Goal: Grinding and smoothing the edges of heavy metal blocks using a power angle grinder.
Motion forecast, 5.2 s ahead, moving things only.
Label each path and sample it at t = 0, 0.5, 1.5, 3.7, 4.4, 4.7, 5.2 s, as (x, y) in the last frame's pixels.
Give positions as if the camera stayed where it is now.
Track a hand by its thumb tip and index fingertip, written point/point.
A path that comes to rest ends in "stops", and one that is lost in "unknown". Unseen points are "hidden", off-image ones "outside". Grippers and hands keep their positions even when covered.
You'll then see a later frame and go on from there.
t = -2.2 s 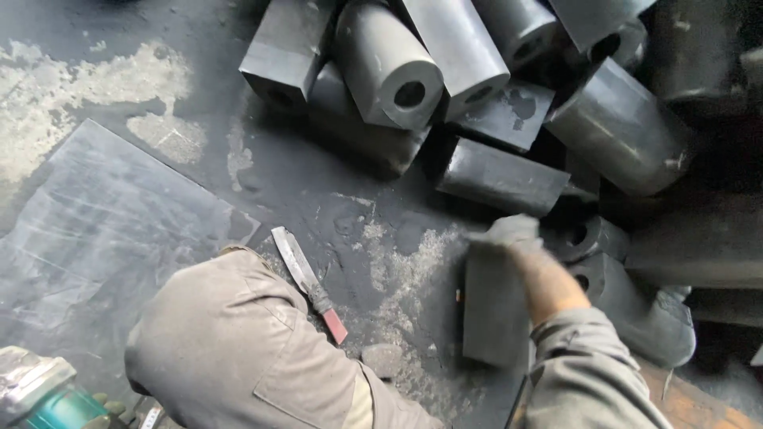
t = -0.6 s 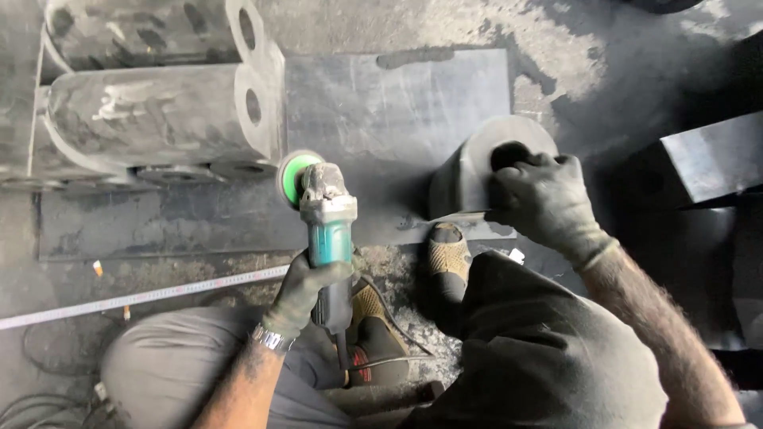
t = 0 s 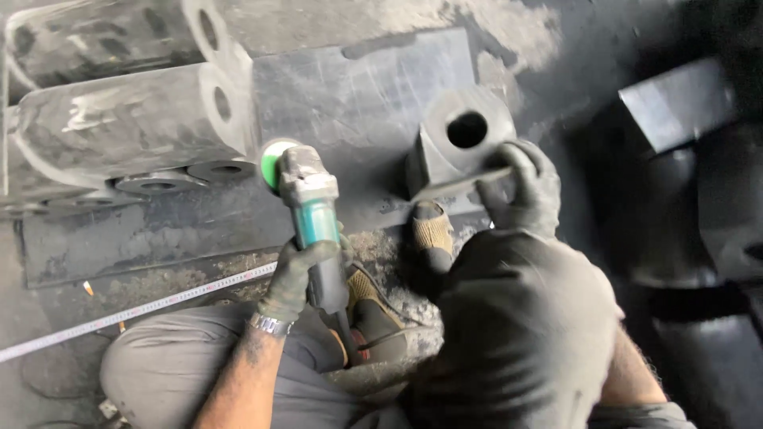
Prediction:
teal angle grinder with green disc: (312, 217) (308, 198) (291, 184) (346, 194) (487, 196) (561, 238) (525, 248)
dark D-shaped block with bore hole: (459, 145) (459, 145) (459, 145) (459, 145) (459, 145) (441, 142) (416, 152)
knife with red handle: (511, 280) (511, 280) (600, 389) hidden hidden hidden hidden
left hand: (331, 247)/(342, 229) (334, 235)/(335, 209) (299, 218)/(313, 201) (359, 240)/(386, 223) (446, 236)/(425, 256) (437, 190)/(413, 143) (421, 179)/(405, 166)
right hand: (472, 195)/(487, 155) (467, 395)/(470, 391) (546, 413)/(561, 418) (479, 318)/(481, 265) (514, 222)/(490, 206) (566, 260)/(531, 230) (524, 273)/(505, 257)

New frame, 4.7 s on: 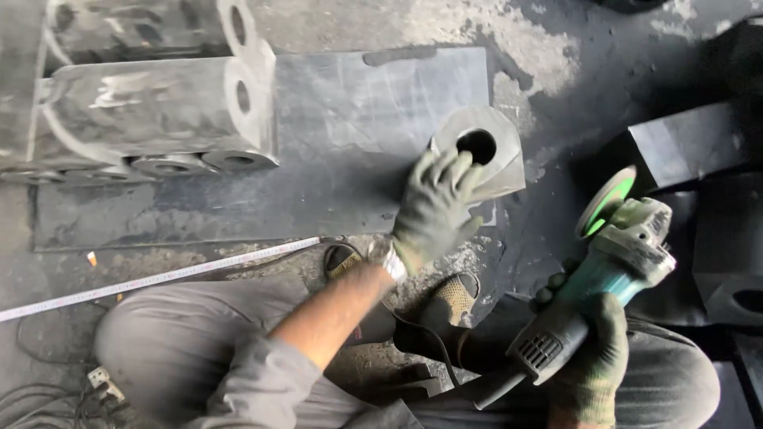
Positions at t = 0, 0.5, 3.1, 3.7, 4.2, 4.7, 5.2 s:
teal angle grinder with green disc: (602, 276) (560, 278) (512, 314) (486, 300) (487, 299) (490, 295) (490, 285)
dark D-shaped block with bore hole: (473, 157) (445, 162) (446, 180) stops
left hand: (484, 212)/(467, 163) (460, 195)/(447, 180) (511, 403)/(510, 406) (487, 350)/(483, 368) (493, 354)/(488, 372) (497, 349)/(491, 369) (491, 338)/(494, 346)
right hand: (610, 299)/(569, 263) (561, 303)/(535, 282) (520, 330)/(511, 319) (480, 306)/(472, 308) (478, 309)/(471, 306) (479, 302)/(473, 304) (478, 289)/(472, 293)

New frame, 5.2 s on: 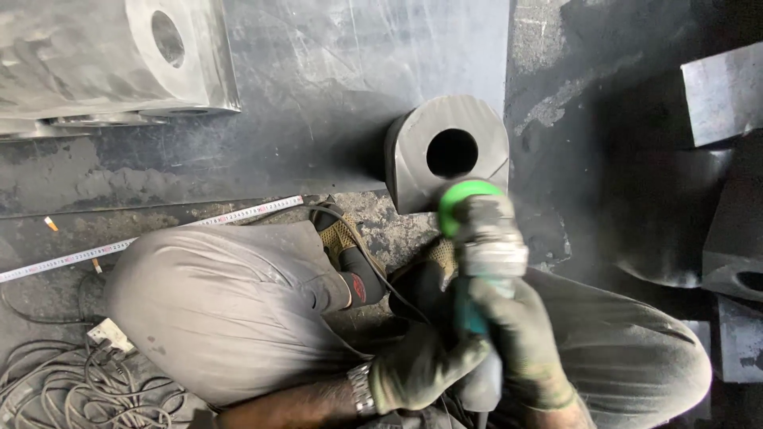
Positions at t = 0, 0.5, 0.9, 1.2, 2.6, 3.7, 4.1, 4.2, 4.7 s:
teal angle grinder with green disc: (486, 286) (505, 282) (459, 305) (475, 299) (520, 278) (496, 284) (468, 287) (487, 290) (491, 284)
left hand: (478, 353)/(480, 353) (490, 352)/(498, 351) (486, 365)/(485, 368) (471, 368)/(469, 369) (507, 339)/(501, 322) (493, 341)/(495, 334) (491, 353)/(497, 343) (500, 352)/(505, 335) unknown
right hand: (472, 291)/(464, 289) (496, 287)/(485, 277) (454, 316)/(447, 301) (471, 301)/(465, 296) (524, 280)/(503, 267) (494, 290)/(484, 281) (471, 296)/(464, 290) (476, 300)/(470, 297) (481, 298)/(474, 289)

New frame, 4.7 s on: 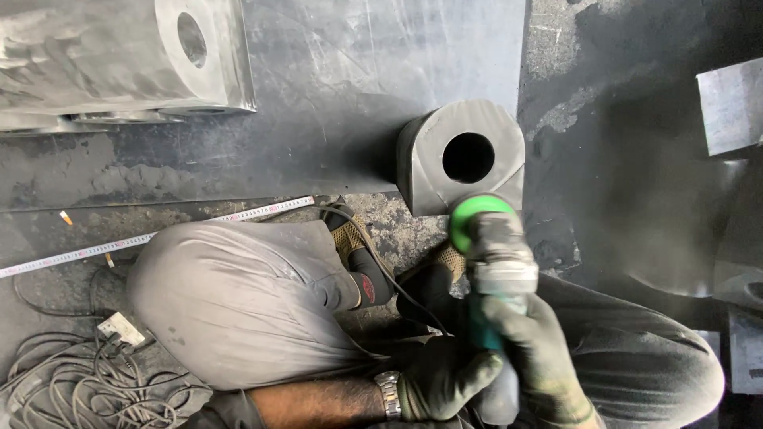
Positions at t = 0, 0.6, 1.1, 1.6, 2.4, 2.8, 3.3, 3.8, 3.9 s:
teal angle grinder with green disc: (497, 300) (505, 314) (495, 316) (492, 300) (532, 308) (564, 294) (556, 342) (492, 335) (485, 332)
dark D-shaped block with bore hole: (463, 158) (463, 158) (463, 158) (463, 158) (463, 158) (463, 158) (458, 158) (443, 185) (431, 190)
right hand: (487, 314)/(479, 304) (493, 321)/(487, 309) (486, 317)/(478, 303) (488, 311)/(481, 298) (532, 313)/(519, 297) (564, 302)/(547, 293) (559, 350)/(543, 328) (485, 345)/(478, 336) (478, 343)/(469, 332)

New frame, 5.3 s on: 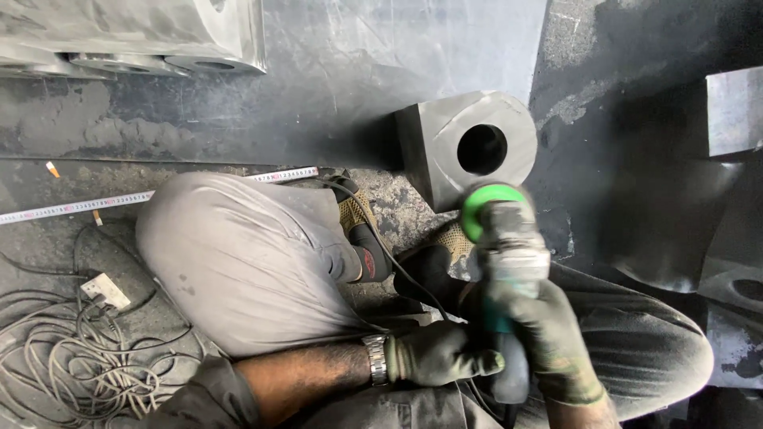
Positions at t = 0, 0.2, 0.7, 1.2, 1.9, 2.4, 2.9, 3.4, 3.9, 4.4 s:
teal angle grinder with green disc: (509, 286) (513, 283) (507, 282) (497, 282) (484, 259) (483, 254) (489, 267) (549, 320) (502, 305) (515, 291)
left hand: (487, 360)/(487, 360) (495, 369)/(478, 368) (492, 367)/(485, 364) (482, 360)/(486, 362) (482, 341)/(479, 344) (483, 344)/(477, 336) (479, 347)/(478, 331) (513, 402)/(513, 371) (500, 399)/(501, 369) (510, 378)/(511, 366)
right hand: (501, 301)/(491, 285) (506, 291)/(497, 280) (502, 292)/(492, 282) (496, 291)/(486, 275) (475, 273)/(469, 263) (474, 270)/(468, 256) (485, 279)/(472, 265) (554, 323)/(541, 306) (486, 318)/(503, 289) (501, 302)/(509, 270)

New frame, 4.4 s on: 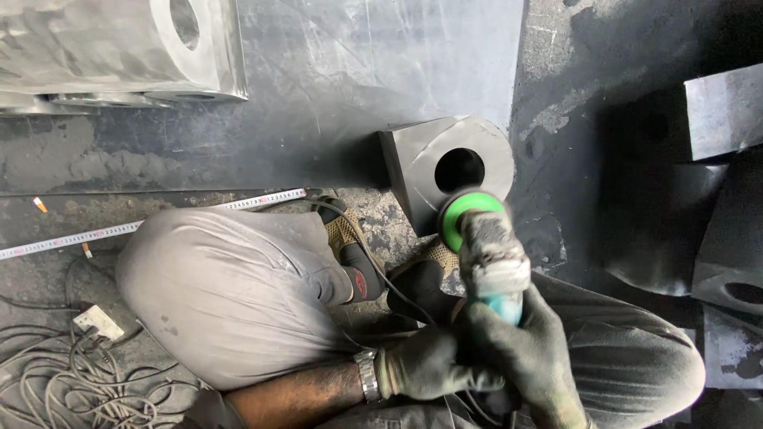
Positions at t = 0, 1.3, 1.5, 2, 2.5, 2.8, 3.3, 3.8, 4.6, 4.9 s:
teal angle grinder with green disc: (494, 296) (509, 291) (508, 291) (523, 282) (526, 284) (506, 296) (503, 321) (507, 306) (495, 290) (507, 290)
left hand: (492, 384)/(495, 371) (516, 376)/(507, 366) (514, 382)/(501, 368) (515, 371)/(499, 365) (516, 373)/(502, 362) (513, 380)/(505, 367) (506, 406)/(498, 389) (510, 384)/(500, 377) (494, 365)/(487, 376) (498, 360)/(497, 365)
right hand: (477, 308)/(486, 275) (503, 309)/(509, 278) (493, 313)/(501, 278) (508, 303)/(512, 276) (511, 305)/(514, 281) (493, 315)/(502, 282) (489, 334)/(500, 296) (491, 323)/(500, 288) (487, 306)/(496, 272) (498, 301)/(506, 270)

